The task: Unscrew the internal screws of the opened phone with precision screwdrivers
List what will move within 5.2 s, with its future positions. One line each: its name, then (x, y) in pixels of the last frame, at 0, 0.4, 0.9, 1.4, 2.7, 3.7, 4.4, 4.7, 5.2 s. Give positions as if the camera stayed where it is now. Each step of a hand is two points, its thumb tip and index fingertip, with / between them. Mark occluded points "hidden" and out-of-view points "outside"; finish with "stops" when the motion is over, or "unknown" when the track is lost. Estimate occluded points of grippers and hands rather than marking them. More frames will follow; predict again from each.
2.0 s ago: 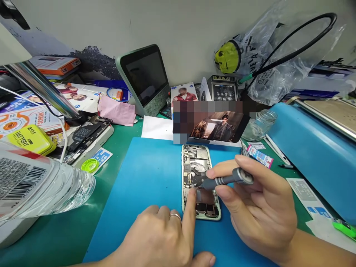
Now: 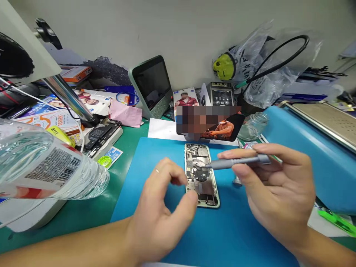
gray precision screwdriver: (238, 162) (243, 164) (240, 166) (238, 167) stops
left hand: (189, 187)/(187, 188) (190, 175)/(196, 171) (193, 177)/(201, 178) (193, 178)/(201, 179) (192, 177)/(198, 185) (193, 179)/(199, 189) (193, 178)/(201, 186) (193, 178)/(200, 187) (195, 178)/(200, 190)
right hand: (231, 165)/(254, 149) (243, 166)/(265, 150) (241, 169)/(263, 154) (240, 168)/(260, 153) (237, 171)/(259, 157) (236, 171)/(258, 156) (236, 170)/(257, 155) (237, 173)/(259, 154) (230, 174)/(257, 150)

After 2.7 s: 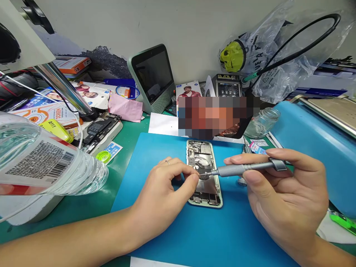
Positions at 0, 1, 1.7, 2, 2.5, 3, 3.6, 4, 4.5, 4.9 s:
gray precision screwdriver: (246, 168) (247, 170) (247, 169) (246, 168) (246, 168) (246, 168) (250, 164) (237, 153) (219, 172) (216, 169)
left hand: (194, 175)/(201, 184) (195, 177)/(202, 188) (196, 175)/(204, 185) (196, 176)/(203, 185) (198, 176)/(203, 188) (196, 176)/(203, 186) (207, 206)/(207, 220) (220, 244)/(214, 198) (229, 247)/(196, 184) (232, 250)/(198, 183)
right hand: (245, 170)/(274, 155) (244, 170)/(274, 154) (244, 169)/(272, 153) (246, 172)/(274, 151) (237, 174)/(273, 147) (237, 174)/(274, 148) (240, 169)/(278, 143) (224, 160)/(262, 128) (216, 179)/(231, 152) (215, 177)/(226, 150)

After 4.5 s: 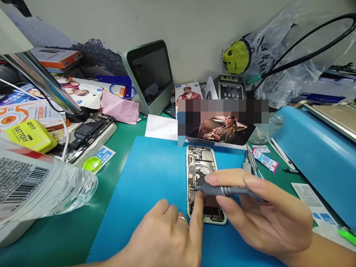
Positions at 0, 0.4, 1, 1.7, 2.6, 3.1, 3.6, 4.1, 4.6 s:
gray precision screwdriver: (228, 191) (224, 186) (218, 184) (212, 184) (197, 193) (201, 185) (202, 184) (202, 185) (201, 189)
left hand: outside/(197, 195) outside/(199, 194) outside/(197, 196) outside/(196, 196) outside/(193, 208) outside/(197, 194) outside/(197, 194) outside/(196, 194) (219, 265)/(190, 210)
right hand: (221, 193)/(251, 173) (220, 191)/(242, 168) (213, 190)/(228, 166) (209, 188)/(217, 169) (200, 196)/(190, 187) (209, 184)/(198, 173) (214, 184)/(197, 174) (216, 184)/(197, 174) (206, 190)/(193, 184)

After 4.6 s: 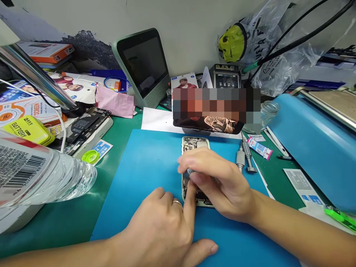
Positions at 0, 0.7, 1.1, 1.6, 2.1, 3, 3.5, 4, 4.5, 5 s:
gray precision screwdriver: (190, 172) (193, 168) (190, 170) (191, 169) (195, 170) (197, 173) (198, 169) stops
left hand: (212, 243)/(186, 196) (212, 245)/(189, 188) (214, 245)/(188, 189) (212, 243)/(188, 191) (215, 241)/(188, 191) (213, 241)/(185, 196) (212, 237)/(188, 189) (211, 237)/(190, 187) (212, 238)/(188, 191) (212, 237)/(190, 187)
right hand: (196, 174)/(180, 167) (197, 172)/(185, 155) (195, 175)/(182, 162) (194, 176)/(185, 159) (202, 175)/(185, 164) (199, 180)/(189, 166) (205, 174)/(191, 155) (198, 172)/(191, 154) (202, 176)/(188, 160) (204, 172)/(194, 155)

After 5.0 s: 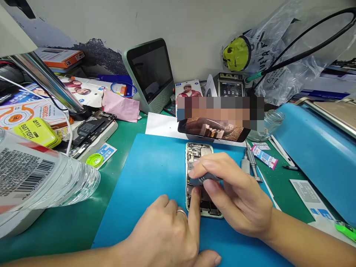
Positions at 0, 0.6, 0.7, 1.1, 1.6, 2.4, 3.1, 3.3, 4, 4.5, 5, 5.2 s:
gray precision screwdriver: (204, 178) (202, 180) (202, 179) (207, 177) (209, 174) (224, 166) (235, 162) (235, 165) (192, 177) (187, 175) (212, 171) (265, 160)
left hand: (216, 251)/(193, 195) (217, 253)/(191, 200) (216, 251)/(192, 197) (214, 247)/(196, 192) (214, 246)/(197, 193) (192, 181)/(186, 168) (181, 175)/(178, 176) (180, 179)/(175, 176) (155, 152)/(158, 154) (158, 151)/(162, 151) (164, 155)/(172, 153) (177, 155)/(188, 154)
right hand: (210, 181)/(202, 166) (202, 184)/(196, 173) (207, 185)/(198, 172) (205, 183)/(207, 159) (207, 181)/(216, 157) (217, 171)/(239, 142) (224, 165)/(247, 139) (225, 167)/(250, 143) (194, 183)/(191, 184) (190, 181)/(184, 184) (212, 173)/(218, 151) (260, 160)/(293, 128)

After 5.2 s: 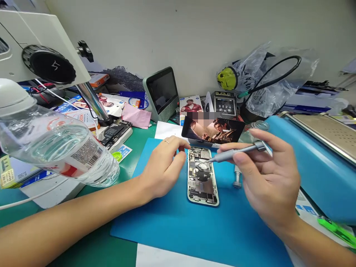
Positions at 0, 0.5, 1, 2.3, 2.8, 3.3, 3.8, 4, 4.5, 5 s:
gray precision screwdriver: (239, 152) (241, 155) (238, 158) (233, 159) stops
left hand: (182, 152)/(190, 152) (201, 172)/(203, 168) (202, 171)/(204, 171) (201, 170)/(203, 173) (201, 171)/(204, 172) stops
right hand: (237, 153)/(252, 131) (245, 154)/(253, 139) (240, 156)/(250, 142) (238, 157)/(246, 143) (239, 158)/(247, 143) (237, 158)/(246, 142) stops

